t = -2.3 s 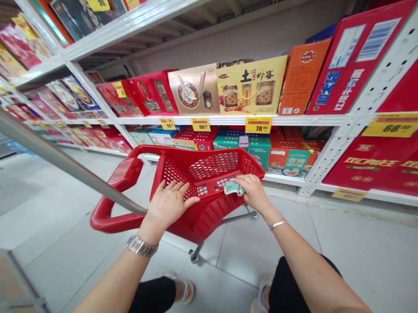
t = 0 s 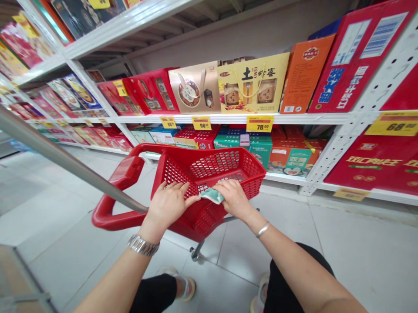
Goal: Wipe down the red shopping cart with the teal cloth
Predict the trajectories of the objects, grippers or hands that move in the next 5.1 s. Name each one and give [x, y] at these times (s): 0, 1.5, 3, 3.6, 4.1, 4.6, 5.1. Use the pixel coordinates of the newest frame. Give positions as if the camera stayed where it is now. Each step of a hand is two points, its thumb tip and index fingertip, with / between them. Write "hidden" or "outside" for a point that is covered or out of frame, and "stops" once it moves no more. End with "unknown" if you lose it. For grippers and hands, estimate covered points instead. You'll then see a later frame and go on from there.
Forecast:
teal cloth: [212, 196] [222, 191] [227, 188] [240, 182] [211, 197] [247, 179] [212, 195]
right hand: [222, 195]/[211, 190] [232, 192]/[221, 187] [236, 189]/[226, 184] [250, 184]/[240, 178] [219, 197]/[209, 190] [256, 183]/[246, 174] [221, 197]/[211, 189]

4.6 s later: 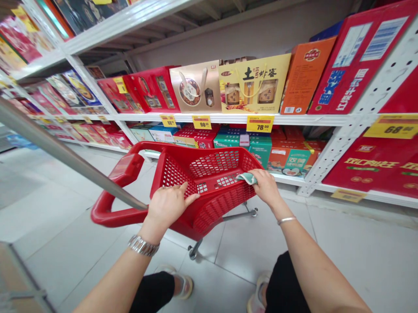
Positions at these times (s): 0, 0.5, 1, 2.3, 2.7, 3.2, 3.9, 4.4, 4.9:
red shopping cart: [194, 187] [194, 188] [194, 188] [194, 188] [194, 187] [193, 188] [193, 188] [189, 184] [174, 181]
teal cloth: [247, 178] [212, 194] [226, 187] [218, 192] [242, 181] [213, 194] [243, 181] [230, 190] [211, 202]
left hand: [197, 194]/[184, 187] [197, 194]/[184, 187] [197, 194]/[184, 187] [197, 195]/[184, 187] [196, 195]/[183, 187] [197, 194]/[183, 189] [196, 195]/[184, 188] [172, 188]/[167, 184] unknown
right hand: [255, 182]/[246, 174] [221, 196]/[210, 188] [236, 189]/[225, 181] [228, 193]/[218, 184] [251, 184]/[241, 175] [222, 195]/[214, 186] [252, 185]/[242, 176] [238, 193]/[230, 186] [221, 205]/[212, 198]

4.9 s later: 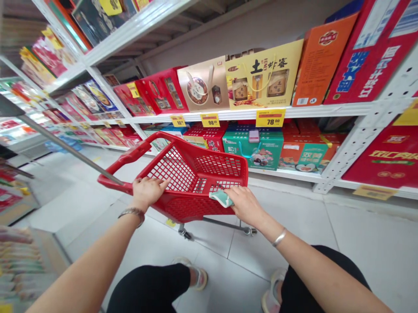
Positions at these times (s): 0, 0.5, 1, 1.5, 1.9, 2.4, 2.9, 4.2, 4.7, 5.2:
red shopping cart: [186, 177] [185, 176] [187, 171] [196, 173] [196, 172] [200, 176] [193, 170] [191, 168] [192, 172] [192, 172]
teal cloth: [221, 198] [225, 200] [231, 195] [225, 209] [232, 202] [217, 218] [209, 222] [212, 214] [239, 184] [224, 201]
right hand: [232, 201]/[223, 194] [235, 203]/[224, 196] [241, 195]/[233, 196] [236, 199]/[226, 198] [242, 194]/[232, 195] [230, 209]/[220, 213] [217, 218]/[212, 218] [223, 213]/[210, 208] [248, 184]/[237, 186] [223, 202]/[221, 202]

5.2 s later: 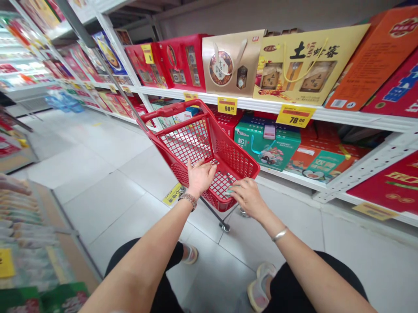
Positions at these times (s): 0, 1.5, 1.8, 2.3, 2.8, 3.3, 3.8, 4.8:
red shopping cart: [202, 156] [233, 197] [233, 209] [218, 213] [211, 212] [205, 231] [206, 225] [218, 226]
teal cloth: [231, 192] [288, 209] [225, 218] [288, 219] [251, 210] [231, 220] [247, 253] [307, 241]
left hand: [215, 167]/[215, 169] [212, 209]/[217, 196] [213, 228]/[225, 210] [211, 239]/[218, 215] [213, 249]/[222, 223] outside/[225, 303] [164, 251]/[177, 222] [197, 216]/[186, 203]
right hand: [230, 193]/[227, 192] [288, 212]/[281, 203] [228, 224]/[221, 210] [268, 216]/[273, 202] [259, 210]/[251, 205] [243, 222]/[233, 214] [242, 274]/[232, 250] [293, 255]/[287, 224]

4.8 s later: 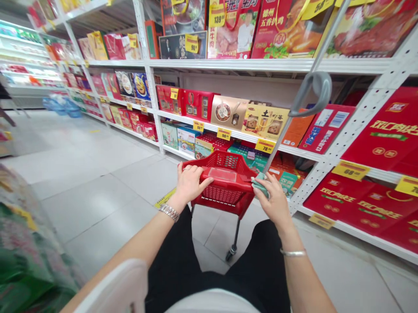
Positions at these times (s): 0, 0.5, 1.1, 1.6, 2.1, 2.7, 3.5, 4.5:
red shopping cart: [222, 183] [219, 178] [212, 178] [217, 180] [218, 181] [219, 185] [221, 190] [232, 189]
teal cloth: [261, 183] [232, 171] [240, 173] [237, 175] [248, 174] [258, 183] [264, 196] [219, 209]
left hand: [212, 178]/[203, 175] [220, 187]/[214, 185] [223, 190]/[217, 182] [214, 188]/[208, 186] [220, 199]/[215, 189] [229, 203]/[224, 185] [250, 215]/[242, 192] [199, 226]/[200, 217]
right hand: [255, 188]/[254, 180] [230, 188]/[226, 178] [238, 184]/[235, 179] [234, 185]/[235, 182] [246, 181]/[245, 178] [259, 191]/[258, 188] [265, 197]/[266, 194] [222, 208]/[220, 205]

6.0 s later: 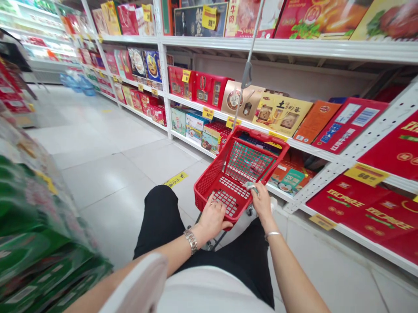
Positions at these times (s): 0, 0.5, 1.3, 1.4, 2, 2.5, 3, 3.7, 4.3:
red shopping cart: [237, 176] [229, 175] [221, 170] [219, 168] [222, 172] [219, 176] [218, 181] [218, 187] [220, 184]
teal cloth: [251, 187] [232, 212] [226, 206] [229, 207] [262, 201] [209, 180] [263, 193] [236, 192] [205, 190]
left hand: [232, 225]/[224, 208] [207, 208]/[201, 200] [221, 219]/[227, 202] [220, 216]/[224, 198] [205, 171]/[207, 165] [208, 177]/[208, 173] [212, 183]/[202, 183] [195, 194]/[193, 191] [195, 195]/[192, 178]
right hand: [253, 189]/[249, 187] [234, 217]/[229, 215] [227, 208]/[223, 207] [230, 209]/[226, 209] [264, 203]/[261, 202] [209, 182]/[208, 178] [261, 192]/[257, 191] [238, 193]/[233, 192] [205, 192]/[199, 189]

